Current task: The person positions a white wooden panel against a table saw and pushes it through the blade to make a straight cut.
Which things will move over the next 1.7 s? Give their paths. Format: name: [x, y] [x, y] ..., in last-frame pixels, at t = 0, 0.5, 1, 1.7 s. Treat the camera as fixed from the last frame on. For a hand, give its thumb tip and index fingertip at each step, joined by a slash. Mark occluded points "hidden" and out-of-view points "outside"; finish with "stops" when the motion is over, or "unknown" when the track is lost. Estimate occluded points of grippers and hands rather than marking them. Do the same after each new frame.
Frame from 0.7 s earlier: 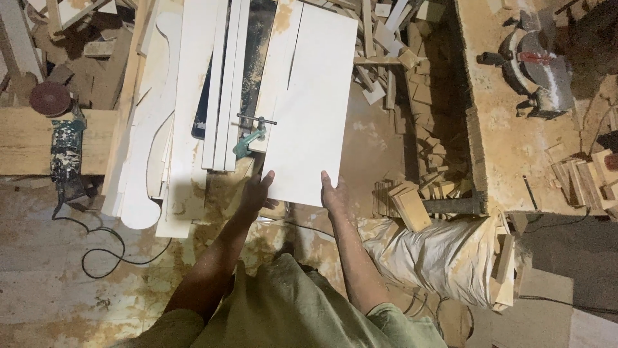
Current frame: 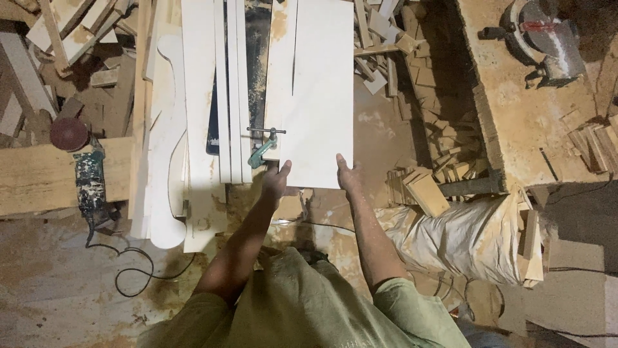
large white wooden panel: [317, 93] [319, 78] [319, 69] [319, 50]
left hand: [292, 160]/[285, 172] [267, 234]/[273, 246] [245, 261]/[242, 275] [248, 264]/[243, 272]
right hand: [343, 156]/[352, 163] [343, 140]/[356, 147] [346, 124]/[359, 132] [346, 102]/[356, 111]

